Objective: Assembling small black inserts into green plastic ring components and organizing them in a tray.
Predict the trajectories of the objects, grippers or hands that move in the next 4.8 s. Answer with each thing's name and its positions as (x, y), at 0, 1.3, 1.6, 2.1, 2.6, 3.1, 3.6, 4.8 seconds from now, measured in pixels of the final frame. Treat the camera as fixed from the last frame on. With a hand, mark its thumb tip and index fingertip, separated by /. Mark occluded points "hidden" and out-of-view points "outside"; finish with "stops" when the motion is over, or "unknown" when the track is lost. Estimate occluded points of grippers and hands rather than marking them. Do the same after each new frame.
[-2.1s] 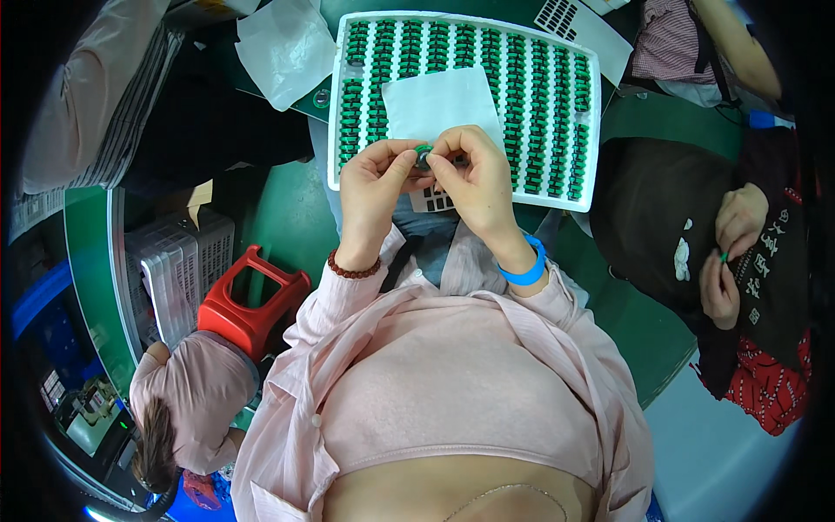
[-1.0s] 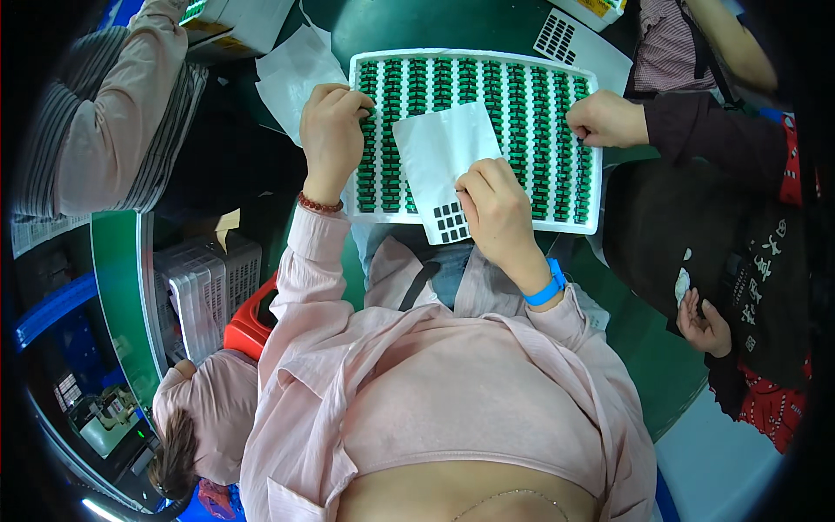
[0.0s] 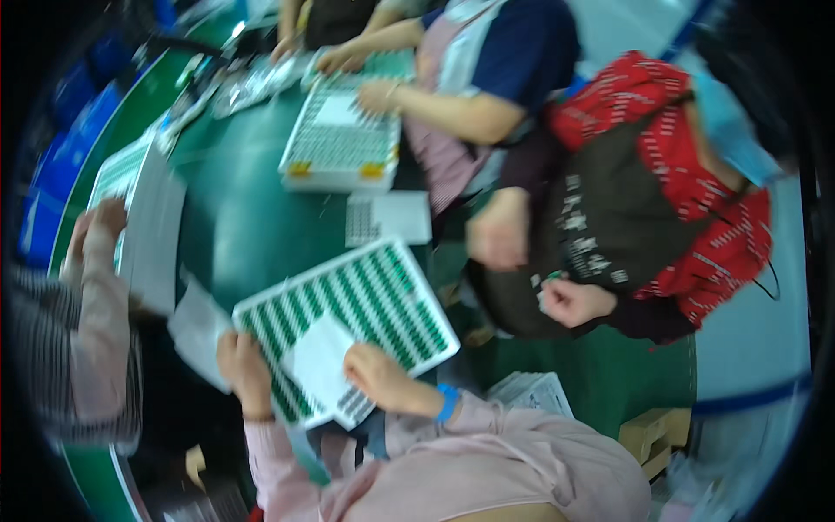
white sheet of black inserts: (326, 365) (335, 333) stops
green plastic ring: hidden (340, 357) (335, 348) (323, 358) (341, 357) (339, 350) (349, 347) (365, 349)
left hand: (253, 344)/(251, 344) (329, 354)/(331, 341) (327, 345)/(330, 337) (326, 368)/(328, 359) (336, 356)/(337, 348) (334, 349)/(336, 341) (346, 346)/(346, 339) (365, 355)/(361, 348)
right hand: (351, 376)/(352, 371) (353, 354)/(354, 348) (353, 350)/(354, 345) (396, 328)/(393, 332) (382, 331)/(375, 337) (380, 335)/(378, 339) (387, 331)/(382, 340) (374, 348)/(374, 336)

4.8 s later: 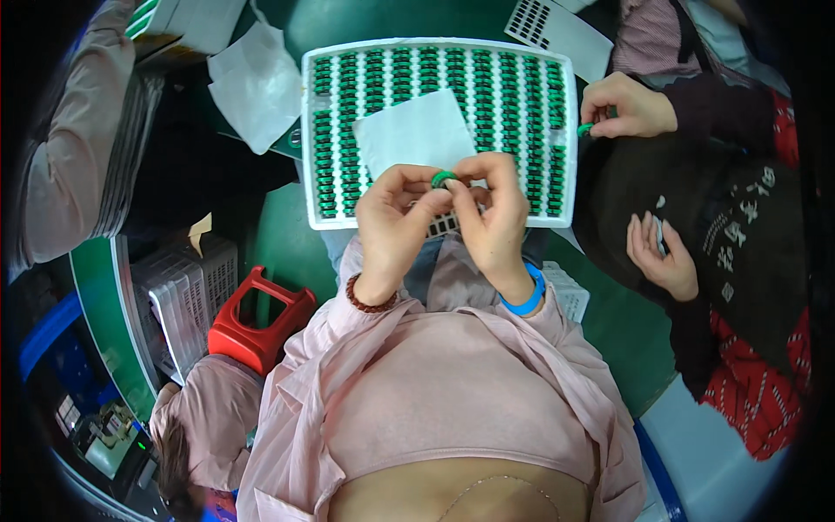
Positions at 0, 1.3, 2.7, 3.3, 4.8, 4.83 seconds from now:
white sheet of black inserts: (416, 144) (416, 144) (416, 144) (426, 166) (421, 160) (421, 161)
green plastic ring: (444, 180) (325, 86) hidden hidden hidden hidden
green plastic ring: hidden hidden (433, 185) (382, 159) hidden hidden
left hand: (439, 187)/(438, 176) (322, 84)/(324, 76) (421, 182)/(430, 178) (380, 165)/(381, 152) (320, 73)/(323, 72) (321, 72)/(323, 71)
right hand: (455, 183)/(464, 169) (474, 174)/(471, 159) (444, 187)/(448, 184) (464, 182)/(468, 168) (457, 173)/(462, 170) (458, 173)/(463, 170)

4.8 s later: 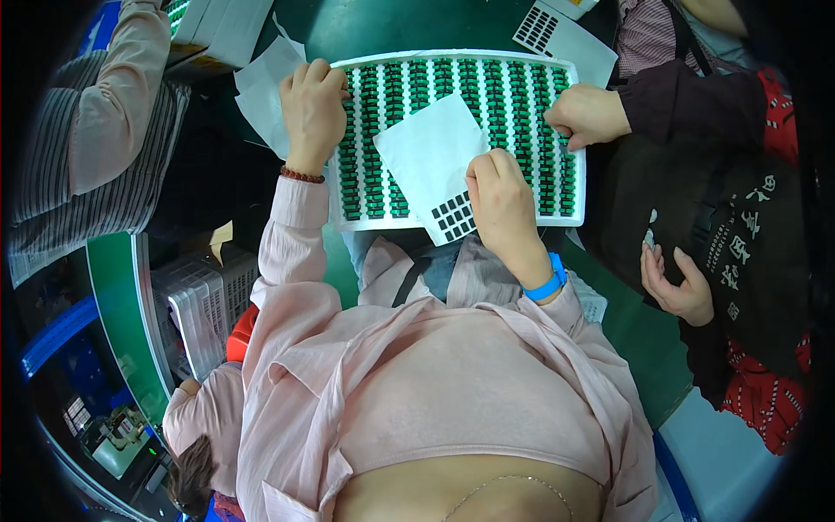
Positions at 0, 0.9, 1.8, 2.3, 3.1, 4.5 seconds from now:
green plastic ring: hidden (455, 184) (441, 189) (344, 108) hidden hidden
left hand: (340, 83)/(342, 83) (442, 179)/(452, 175) (433, 188)/(436, 179) (329, 112)/(334, 103) (337, 93)/(344, 90) (428, 176)/(434, 176)
right hand: (471, 177)/(475, 173) (463, 185)/(465, 180) (466, 183)/(479, 163) (473, 202)/(469, 189) (471, 197)/(473, 192) (456, 180)/(453, 177)

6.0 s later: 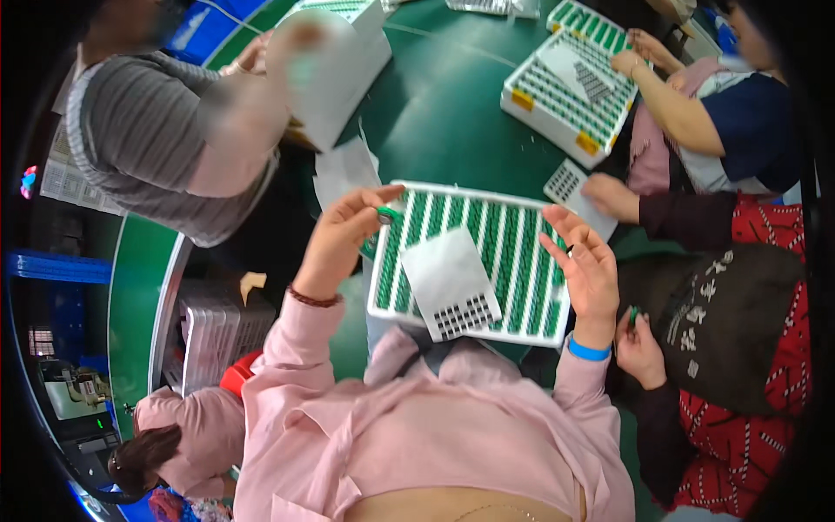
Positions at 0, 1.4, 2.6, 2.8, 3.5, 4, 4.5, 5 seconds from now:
green plastic ring: (389, 214) (376, 254) (461, 286) (434, 241) (442, 276) (456, 277) (477, 292) (477, 285)
left hand: (374, 209)/(379, 211) (379, 248)/(382, 255) (450, 276)/(456, 276) (417, 233)/(426, 234) (429, 270)/(433, 273) (444, 275)/(448, 279) (463, 288)/(468, 291) (463, 283)/(468, 286)
right hand: (579, 244)/(572, 243) (515, 283)/(512, 288) (500, 283)/(495, 269) (535, 266)/(527, 256) (486, 274)/(482, 270) (477, 284)/(473, 270) (481, 299)/(483, 295) (480, 291)/(484, 286)

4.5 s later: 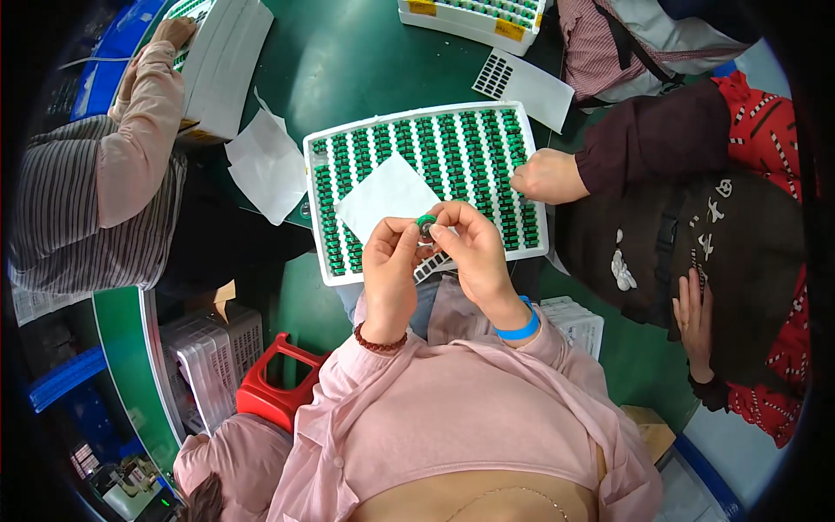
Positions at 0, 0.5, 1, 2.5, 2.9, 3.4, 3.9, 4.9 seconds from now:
green plastic ring: hidden hidden hidden (314, 138) (410, 234) (417, 231) (420, 230) (320, 146)
left hand: (409, 225)/(417, 227) (407, 219)/(414, 221) (414, 226)/(410, 226) (312, 140)/(309, 140) (401, 233)/(406, 220) (404, 227)/(412, 224) unknown
right hand: (433, 230)/(434, 225) (430, 221)/(431, 215) (426, 227)/(442, 207) (440, 230)/(432, 220) (439, 235)/(432, 228) (428, 233)/(430, 227) (429, 231)/(431, 227) (451, 226)/(451, 208)

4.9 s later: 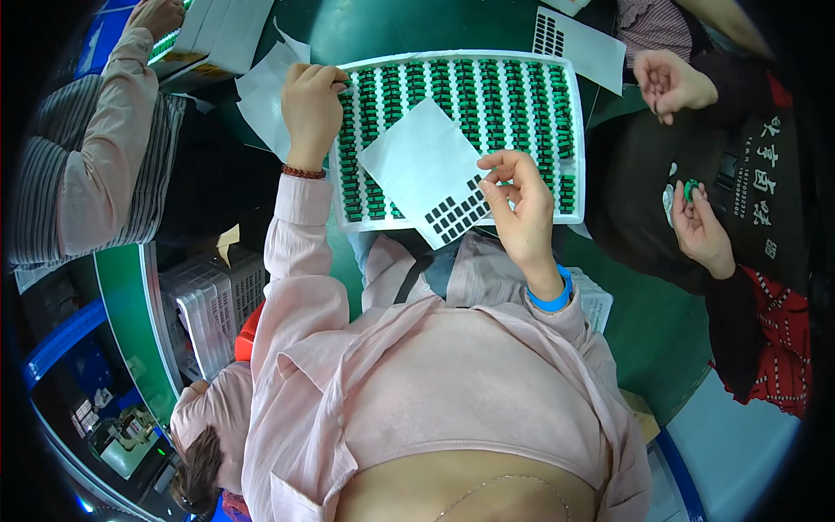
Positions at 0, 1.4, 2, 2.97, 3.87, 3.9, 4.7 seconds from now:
white sheet of black inserts: (428, 172) (452, 186) (440, 171) (436, 127) stops
green plastic ring: hidden hidden hidden (452, 145) (474, 153) (473, 153) hidden
left hand: (340, 81)/(343, 79) (331, 73)/(329, 70) (331, 65)/(331, 61) (436, 136)/(441, 134) (462, 149)/(470, 146) (463, 150)/(469, 145) (346, 65)/(352, 62)
right hand: (485, 183)/(488, 163) (460, 193)/(468, 188) (457, 175)/(462, 166) (495, 145)/(496, 141) (481, 151)/(483, 148) (481, 151)/(484, 148) (515, 157)/(517, 138)

